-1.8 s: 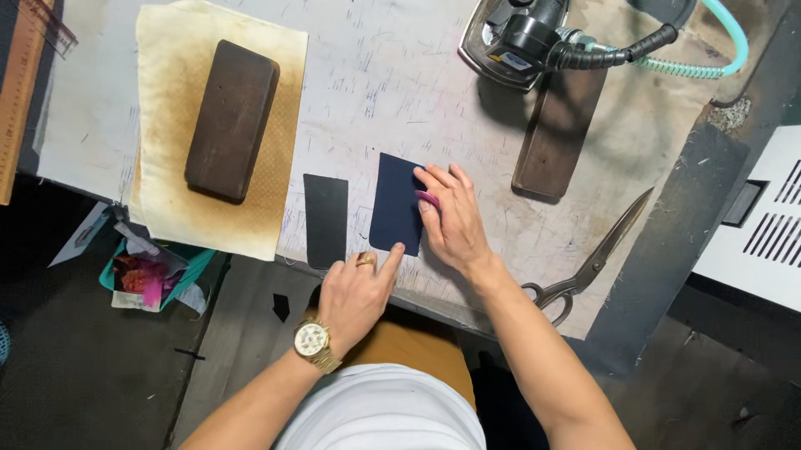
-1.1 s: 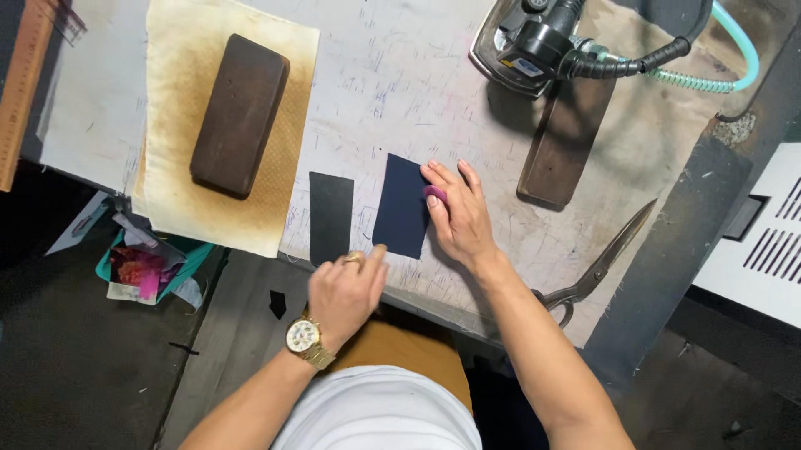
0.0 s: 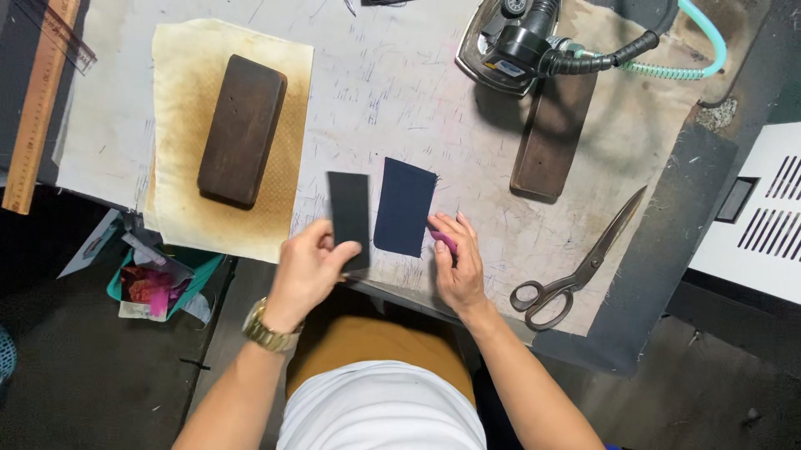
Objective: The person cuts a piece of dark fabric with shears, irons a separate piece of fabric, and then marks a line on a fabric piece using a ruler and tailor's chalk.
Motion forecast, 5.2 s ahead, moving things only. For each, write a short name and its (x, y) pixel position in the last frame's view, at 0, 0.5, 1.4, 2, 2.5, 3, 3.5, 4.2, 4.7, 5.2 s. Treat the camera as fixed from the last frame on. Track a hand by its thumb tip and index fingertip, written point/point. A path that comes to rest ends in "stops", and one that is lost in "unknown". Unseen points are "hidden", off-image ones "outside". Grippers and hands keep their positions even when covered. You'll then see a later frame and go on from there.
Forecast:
navy fabric pocket flap: (404, 207) (423, 206) (418, 211) (415, 219) stops
black pattern template: (349, 221) (403, 206) stops
pink tailor's chalk: (444, 240) (434, 231) (436, 215) (435, 215) (434, 214) (434, 213) (434, 213) (437, 167) (430, 196) (433, 247)
left hand: (351, 244)/(335, 249) (389, 226)/(390, 188) (387, 232)/(389, 192) unknown
right hand: (438, 239)/(432, 231) (427, 230)/(425, 223) (430, 215)/(425, 208) (429, 215)/(425, 208) (430, 214)/(424, 207) (429, 215)/(424, 208) (429, 214)/(425, 208) (433, 175)/(440, 160) (427, 205)/(432, 192) (434, 256)/(429, 254)

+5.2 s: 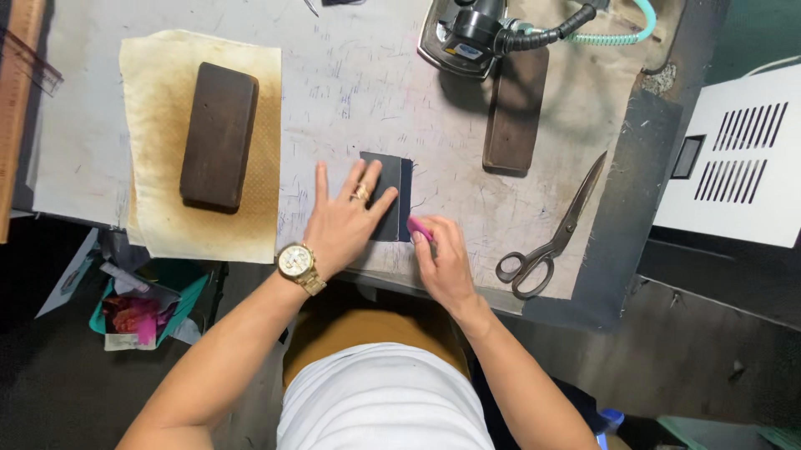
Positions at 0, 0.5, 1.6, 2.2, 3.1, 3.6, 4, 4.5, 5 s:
black pattern template: (386, 196) (323, 255) (141, 145) stops
pink tailor's chalk: (419, 228) (413, 229) (387, 265) (457, 240) (424, 221) (423, 219) (420, 218) (434, 231) (434, 236)
clear plastic ruler: (28, 60) (28, 60) (33, 65) (312, 255) (308, 256) (308, 256) (307, 257) (307, 257) (394, 215)
left hand: (373, 227)/(392, 198) (293, 292)/(309, 276) (74, 109)/(39, 72) (318, 254)/(329, 232) (330, 254)/(337, 236) (330, 253)/(337, 237) (330, 253)/(336, 239) (330, 253)/(337, 237) (390, 219)/(380, 188)
right hand: (421, 236)/(416, 234) (411, 232)/(408, 225) (386, 274)/(385, 251) (460, 242)/(455, 242) (425, 224)/(425, 226) (423, 224)/(424, 229) (421, 224)/(422, 230) (437, 239)/(436, 247) (437, 237)/(436, 250)

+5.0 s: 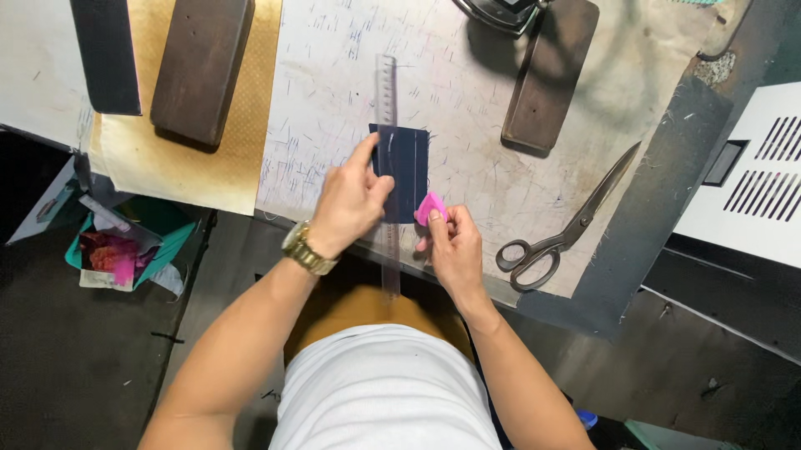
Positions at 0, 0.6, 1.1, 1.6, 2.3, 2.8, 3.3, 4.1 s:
pink tailor's chalk: (431, 209) (419, 250) (419, 249) (429, 245) (466, 214) (462, 212) (456, 180) (418, 120)
clear plastic ruler: (388, 176) (403, 172) (402, 167) (401, 167) (401, 167) hidden hidden (398, 169)
left hand: (384, 182)/(378, 146) (408, 217)/(406, 158) stops
right hand: (433, 210)/(431, 224) (414, 247)/(416, 242) (413, 247)/(415, 245) (422, 244)/(422, 243) (467, 215)/(457, 212) (464, 213)/(453, 213) (452, 183)/(453, 177) (417, 124)/(427, 109)

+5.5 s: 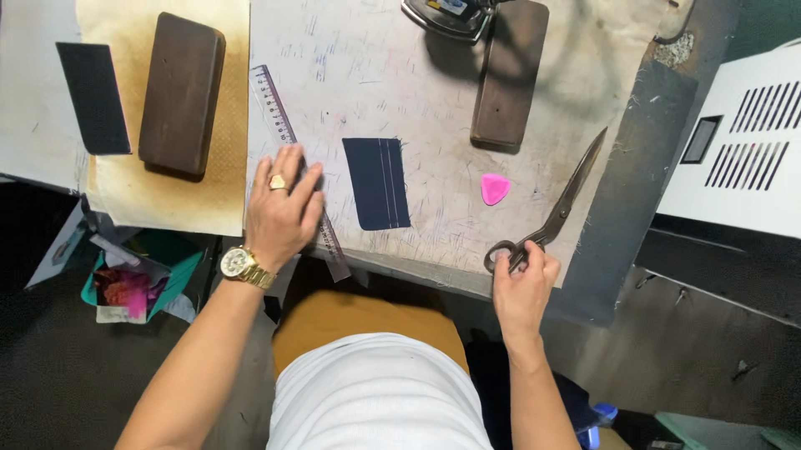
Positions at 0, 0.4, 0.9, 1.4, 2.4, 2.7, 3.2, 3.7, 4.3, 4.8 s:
navy fabric pocket flap: (378, 183) (378, 183) (378, 183) (378, 183) (378, 183) (378, 183) (378, 183) (378, 183) (392, 197) (359, 232)
clear plastic ruler: (299, 172) (302, 168) (302, 164) (32, 73) outside stops
large metal tailor's shears: (554, 221) (549, 239) (555, 202) (554, 209) stops
wide dark wooden block: (182, 95) (182, 95) (182, 95) (173, 97) outside stops
scorched yellow pressing cloth: (165, 111) (165, 111) (165, 111) (165, 111) (165, 104) (67, 96) (18, 86) stops
navy fabric pocket flap: hidden hidden hidden hidden hidden (155, 74) (271, 92) (327, 144) (333, 160) (331, 158)
left hand: (318, 188)/(318, 164) (351, 197)/(349, 155) (336, 270)/(331, 274) (38, 194)/(29, 162) (123, 114)/(117, 72) (23, 78)/(0, 54) (144, 116)/(140, 87) (311, 153)/(299, 125) (325, 207)/(344, 188) (344, 212)/(355, 222)
right hand: (502, 256)/(529, 242) (510, 289)/(538, 274) (506, 243)/(527, 231) (150, 140)/(156, 108) (215, 47)/(241, 23) (147, 44)/(151, 23) (297, 112)/(324, 108) (382, 186)/(418, 168) (363, 235)/(376, 219) (383, 251)/(395, 233)

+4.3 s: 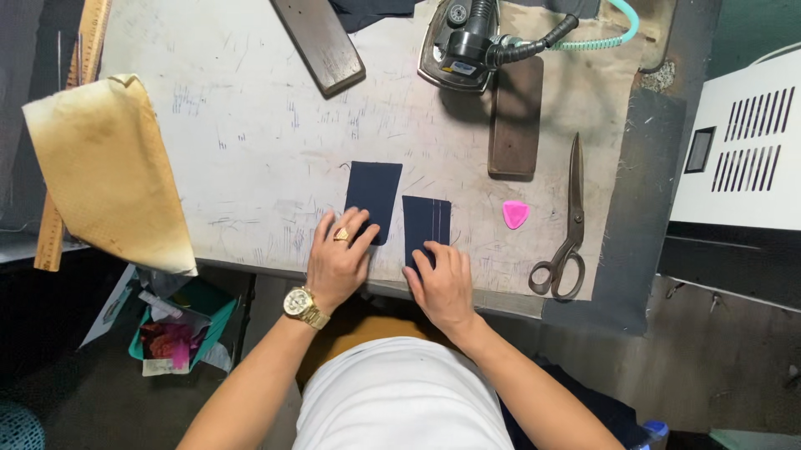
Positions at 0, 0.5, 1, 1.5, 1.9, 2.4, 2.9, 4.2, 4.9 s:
navy fabric pocket flap: (427, 229) (400, 263) (370, 203) (373, 211) (328, 166) (328, 165) (330, 166) (333, 169) (337, 170)
left hand: (367, 244)/(384, 225) (386, 247)/(396, 255) (366, 173)/(360, 169) (379, 181)/(380, 151) (319, 225)/(314, 235) (312, 184)/(304, 155) (307, 172)/(294, 149) (308, 176)/(304, 151) unknown
right hand: (404, 265)/(414, 250) (422, 278)/(430, 261) (380, 227)/(392, 222) (379, 226)/(396, 219) (393, 193)/(408, 183) (342, 162)/(347, 149) (332, 121)/(339, 109) (333, 125)/(325, 121) (336, 125)/(329, 119)

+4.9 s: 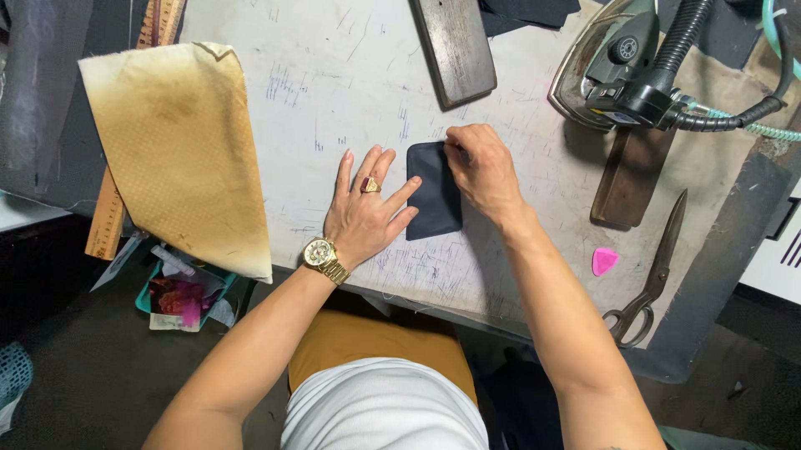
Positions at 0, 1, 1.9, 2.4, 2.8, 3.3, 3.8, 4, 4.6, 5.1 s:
right hand: (449, 147)/(446, 142) (449, 149)/(448, 137) (440, 195)/(463, 160) stops

